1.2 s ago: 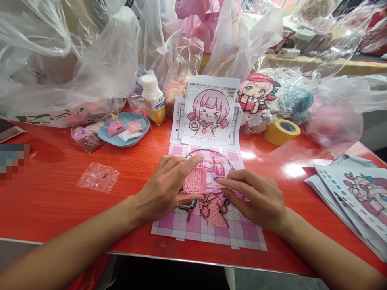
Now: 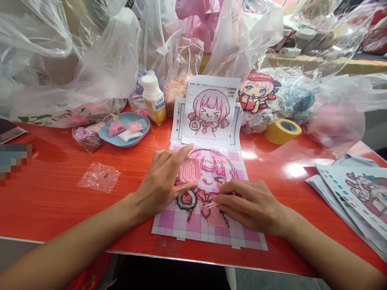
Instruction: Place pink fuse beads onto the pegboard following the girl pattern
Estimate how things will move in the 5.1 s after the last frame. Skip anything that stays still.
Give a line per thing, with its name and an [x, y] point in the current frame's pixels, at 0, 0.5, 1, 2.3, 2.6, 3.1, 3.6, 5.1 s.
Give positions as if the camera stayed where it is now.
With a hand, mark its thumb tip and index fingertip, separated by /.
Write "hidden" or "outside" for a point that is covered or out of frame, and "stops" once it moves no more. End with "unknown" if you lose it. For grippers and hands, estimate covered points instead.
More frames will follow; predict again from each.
small pink bead tray: [190, 170] [190, 170] [190, 170] [190, 169] [189, 170] [190, 170] [195, 179] [198, 182]
pink bead tweezers: [211, 205] [210, 206] [210, 206] [210, 208] [209, 207] [211, 206] [216, 186] [216, 187]
left hand: [198, 182]/[196, 145] [198, 182]/[196, 145] [198, 183]/[196, 145] [198, 183]/[194, 146] [197, 182]/[195, 146] [197, 183]/[193, 146] [201, 193]/[203, 154] [203, 199]/[206, 157]
right hand: [222, 204]/[216, 200] [221, 205]/[215, 200] [221, 204]/[216, 200] [220, 205]/[214, 201] [220, 205]/[214, 201] [221, 205]/[215, 201] [229, 185]/[222, 182] [229, 188]/[219, 182]

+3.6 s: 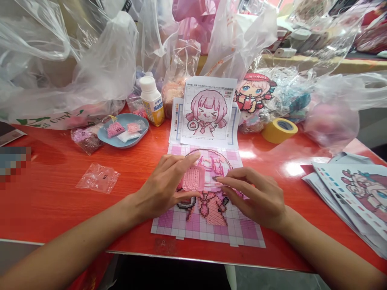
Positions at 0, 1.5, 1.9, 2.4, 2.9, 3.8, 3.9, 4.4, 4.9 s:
small pink bead tray: [193, 179] [195, 182] [193, 179] [189, 170] [189, 171] [189, 171] [189, 171] [189, 171] [195, 183]
pink bead tweezers: [214, 185] [214, 187] [215, 187] [209, 205] [208, 206] [208, 207] [208, 207] [209, 206] [215, 182]
left hand: [199, 193]/[200, 154] [201, 198]/[203, 157] [200, 194]/[202, 154] [197, 184]/[192, 147] [196, 183]/[191, 147] [197, 184]/[192, 148] [197, 184]/[192, 148] [197, 184]/[194, 147] [201, 198]/[205, 159]
right hand: [226, 184]/[220, 181] [226, 187]/[217, 182] [229, 187]/[221, 183] [219, 203]/[214, 201] [219, 204]/[214, 201] [219, 203]/[212, 200] [219, 203]/[211, 200] [219, 203]/[212, 200] [227, 182]/[220, 177]

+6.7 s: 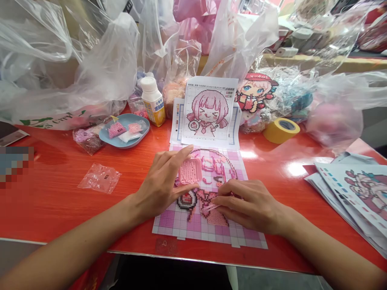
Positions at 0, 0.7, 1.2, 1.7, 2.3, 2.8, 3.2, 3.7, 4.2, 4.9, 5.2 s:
small pink bead tray: [190, 172] [191, 172] [191, 172] [191, 172] [191, 172] [191, 172] [193, 177] [197, 185] [194, 179] [191, 173] [192, 174]
pink bead tweezers: [210, 208] [209, 211] [209, 210] [209, 209] [210, 208] [210, 208] [216, 183] [216, 179] [216, 182] [210, 210] [210, 210]
left hand: [198, 185]/[192, 148] [198, 185]/[193, 149] [198, 185]/[193, 148] [198, 184]/[195, 147] [198, 184]/[195, 147] [198, 185]/[195, 148] [201, 192]/[201, 153] [203, 201]/[208, 162] [201, 193]/[202, 155] [200, 187]/[195, 148] [199, 187]/[195, 149]
right hand: [220, 205]/[215, 203] [218, 208]/[214, 205] [219, 206]/[214, 204] [218, 206]/[215, 204] [219, 205]/[214, 203] [219, 206]/[214, 202] [230, 184]/[222, 180] [230, 182]/[218, 175] [232, 183]/[223, 180] [220, 207]/[216, 204] [220, 207]/[215, 204]

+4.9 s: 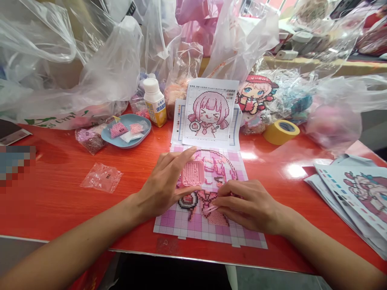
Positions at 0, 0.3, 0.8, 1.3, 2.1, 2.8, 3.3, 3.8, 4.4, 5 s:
small pink bead tray: [193, 173] [193, 174] [193, 174] [193, 174] [194, 176] [198, 185] [198, 185] [193, 173] stops
pink bead tweezers: [210, 209] [210, 209] [210, 210] [210, 210] [216, 194] [216, 179] [215, 180] [213, 197] [211, 210] [210, 211]
left hand: [201, 187]/[197, 149] [200, 186]/[197, 149] [200, 188]/[198, 149] [200, 188]/[197, 149] [201, 190]/[200, 151] [204, 200]/[209, 161] [204, 200]/[208, 162] [199, 186]/[197, 149] stops
right hand: [221, 207]/[216, 204] [221, 207]/[216, 204] [220, 207]/[214, 204] [220, 207]/[214, 203] [227, 194]/[220, 189] [229, 183]/[218, 176] [229, 183]/[220, 176] [226, 196]/[219, 193] [220, 207]/[217, 205] [219, 208]/[215, 206]

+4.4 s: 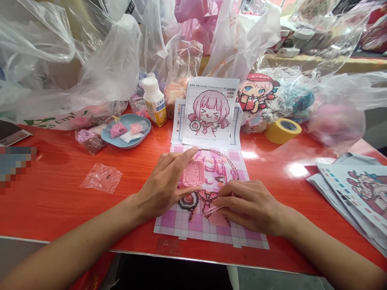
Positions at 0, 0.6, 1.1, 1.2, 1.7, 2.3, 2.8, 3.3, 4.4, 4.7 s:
small pink bead tray: [193, 173] [193, 174] [194, 175] [194, 175] [197, 183] [199, 184] [198, 183] [192, 171] stops
pink bead tweezers: [212, 210] [211, 211] [212, 210] [213, 207] [217, 184] [217, 182] [218, 182] [213, 210] stops
left hand: [200, 187]/[197, 149] [201, 187]/[198, 149] [201, 188]/[200, 149] [201, 188]/[200, 149] [205, 197]/[209, 158] [205, 200]/[210, 161] [204, 198]/[208, 160] [200, 184]/[194, 147] stops
right hand: [221, 208]/[218, 205] [220, 208]/[216, 206] [221, 207]/[217, 204] [222, 205]/[217, 201] [229, 185]/[219, 179] [229, 184]/[220, 179] [231, 184]/[223, 180] [223, 208]/[219, 206] stops

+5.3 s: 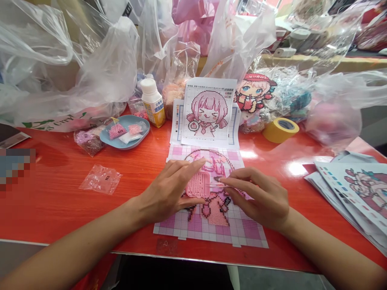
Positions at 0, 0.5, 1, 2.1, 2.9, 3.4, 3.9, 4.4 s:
small pink bead tray: [197, 184] [198, 186] [195, 181] [189, 169] [191, 170] [197, 182] [198, 184] [191, 171]
pink bead tweezers: [217, 184] [217, 184] [220, 183] [209, 214] [211, 212] [216, 183] [216, 184] [214, 204]
left hand: [205, 200]/[207, 160] [205, 202]/[207, 161] [203, 196]/[203, 156] [198, 184]/[187, 144] [199, 185]/[191, 147] [203, 198]/[204, 159] [205, 201]/[207, 161] [199, 184]/[194, 146]
right hand: [229, 184]/[222, 182] [228, 184]/[220, 182] [233, 183]/[227, 180] [220, 211]/[217, 209] [221, 209]/[216, 205] [229, 183]/[220, 179] [228, 185]/[220, 181] [224, 201]/[219, 198]

